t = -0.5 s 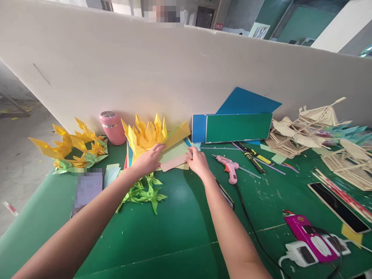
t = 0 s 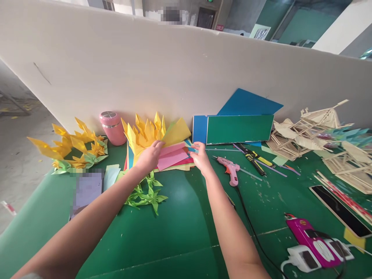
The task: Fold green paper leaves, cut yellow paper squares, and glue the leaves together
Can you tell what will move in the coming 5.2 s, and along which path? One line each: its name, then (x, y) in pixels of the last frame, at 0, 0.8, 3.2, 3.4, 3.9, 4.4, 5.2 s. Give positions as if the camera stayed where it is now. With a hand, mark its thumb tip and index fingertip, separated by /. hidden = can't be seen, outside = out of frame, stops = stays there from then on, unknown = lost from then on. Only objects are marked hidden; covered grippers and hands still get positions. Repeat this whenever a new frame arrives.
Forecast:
yellow paper sheet: (176, 133) (176, 137) hidden hidden (173, 232) (185, 245) (201, 227)
bunch of green paper leaves: (145, 194) (145, 194) (145, 194) (145, 194) (145, 194) (145, 194) (135, 190)
left hand: (156, 153)/(165, 144) (161, 156)/(165, 147) (106, 218)/(147, 206) (141, 214)/(159, 193) (158, 210)/(150, 182) (170, 226)/(182, 224) (157, 214)/(168, 208)

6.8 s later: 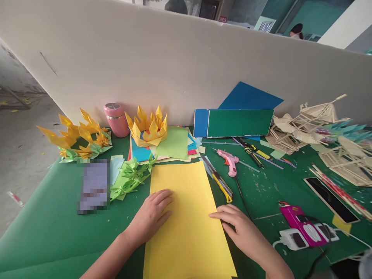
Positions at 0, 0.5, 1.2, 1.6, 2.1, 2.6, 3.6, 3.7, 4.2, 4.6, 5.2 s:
yellow paper sheet: (185, 219) (181, 205) (182, 206) (181, 203) (181, 203) (179, 193) (179, 195) stops
left hand: (169, 210)/(176, 201) (165, 186)/(171, 185) (177, 186)/(181, 171) (174, 181)/(175, 167) (176, 174)/(182, 176) (173, 176)/(174, 174) (173, 178)/(174, 172) (173, 178)/(174, 171) (170, 180)/(167, 164) (168, 183)/(174, 173) (165, 182)/(171, 175)
right hand: (222, 220)/(208, 221) (211, 190)/(212, 199) (210, 179)/(211, 185) (205, 177)/(207, 179) (202, 173)/(203, 173) (187, 181)/(187, 171) (184, 186)/(189, 173) (184, 186)/(189, 173) (183, 186)/(190, 172) (186, 186)/(181, 175) (179, 200)/(170, 194)

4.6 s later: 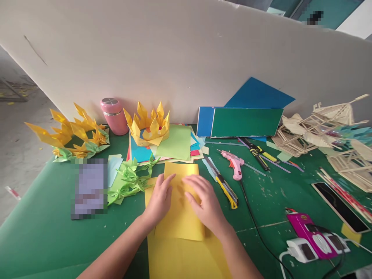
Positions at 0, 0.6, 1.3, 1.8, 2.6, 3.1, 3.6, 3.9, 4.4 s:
yellow paper sheet: (180, 201) (179, 201) (180, 202) (181, 201) (180, 201) (180, 201) (180, 199) (179, 200) (177, 193)
left hand: (168, 186)/(175, 175) (166, 185)/(172, 178) (164, 188)/(167, 188) (164, 188)/(168, 188) (160, 190)/(170, 191) (160, 191)/(169, 193) (159, 191)/(169, 187) (160, 188)/(169, 185) (164, 188)/(165, 180)
right hand: (188, 191)/(183, 179) (180, 205)/(170, 198) (178, 206)/(170, 202) (180, 206)/(171, 205) (196, 196)/(189, 194) (199, 197)/(191, 183) (197, 196)/(193, 183) (202, 194)/(191, 186) (197, 193)/(187, 185)

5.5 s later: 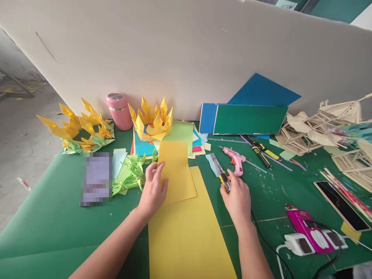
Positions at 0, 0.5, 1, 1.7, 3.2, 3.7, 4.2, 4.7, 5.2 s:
yellow paper sheet: (176, 173) (175, 174) (176, 173) (174, 173) (172, 172) (172, 182) (172, 182) (172, 182) (172, 195)
yellow utility knife: (222, 177) (226, 197) (214, 219) (209, 212) (214, 200) (213, 205) (210, 201) (205, 187) (208, 193)
left hand: (164, 178)/(165, 162) (178, 191)/(184, 185) (181, 193)/(178, 198) (188, 184)/(191, 180) (192, 185)/(194, 171) (186, 180)/(189, 174) (186, 179)/(188, 169) (189, 181)/(188, 164) (187, 180)/(189, 177)
right hand: (225, 183)/(226, 171) (226, 205)/(223, 192) (217, 224)/(207, 209) (205, 215)/(200, 203) (211, 202)/(205, 192) (211, 209)/(203, 198) (208, 204)/(202, 195) (203, 188)/(198, 180) (208, 195)/(202, 186)

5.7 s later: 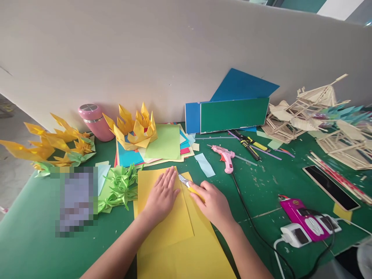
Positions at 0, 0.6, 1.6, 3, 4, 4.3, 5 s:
yellow paper sheet: (163, 207) (164, 207) (176, 197) (178, 201) (171, 204) (176, 198) (175, 199)
yellow paper half sheet: hidden hidden (176, 205) (194, 219) stops
yellow utility knife: (194, 190) (193, 179) (203, 181) stops
left hand: (177, 188)/(179, 170) (177, 187)/(174, 179) (156, 173)/(153, 178) (149, 188)/(154, 177) (166, 191)/(164, 184) (165, 191)/(163, 188) (162, 191)/(163, 193)
right hand: (193, 191)/(188, 182) (195, 184)/(190, 175) (202, 188)/(205, 171) (221, 198)/(192, 179) (178, 198)/(182, 175) (184, 193)/(191, 170) (181, 194)/(190, 171)

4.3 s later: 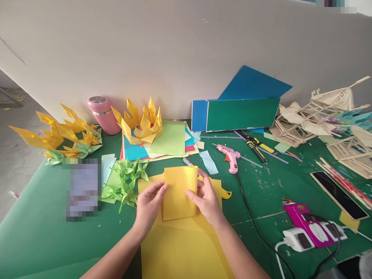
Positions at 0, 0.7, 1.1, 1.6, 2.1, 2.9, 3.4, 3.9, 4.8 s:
yellow paper sheet: (180, 193) (178, 194) (175, 197) (176, 197) (176, 197) (176, 196) (177, 196) (176, 188) (167, 179)
yellow utility knife: (207, 178) (207, 178) (207, 178) (207, 178) (207, 178) (207, 178) (207, 178) (205, 177) (205, 190)
left hand: (169, 185)/(167, 183) (166, 186)/(167, 187) (165, 186)/(169, 188) (164, 186)/(169, 188) (164, 185)/(168, 187) (161, 189)/(170, 187) (166, 190)/(172, 186) (166, 187)/(167, 179) (161, 178)/(156, 170)
right hand: (188, 189)/(195, 167) (185, 190)/(194, 168) (182, 195)/(173, 196) (184, 192)/(178, 195) (184, 197)/(174, 199) (188, 193)/(182, 182) (189, 206)/(181, 184) (205, 181)/(200, 172) (215, 192)/(203, 182)

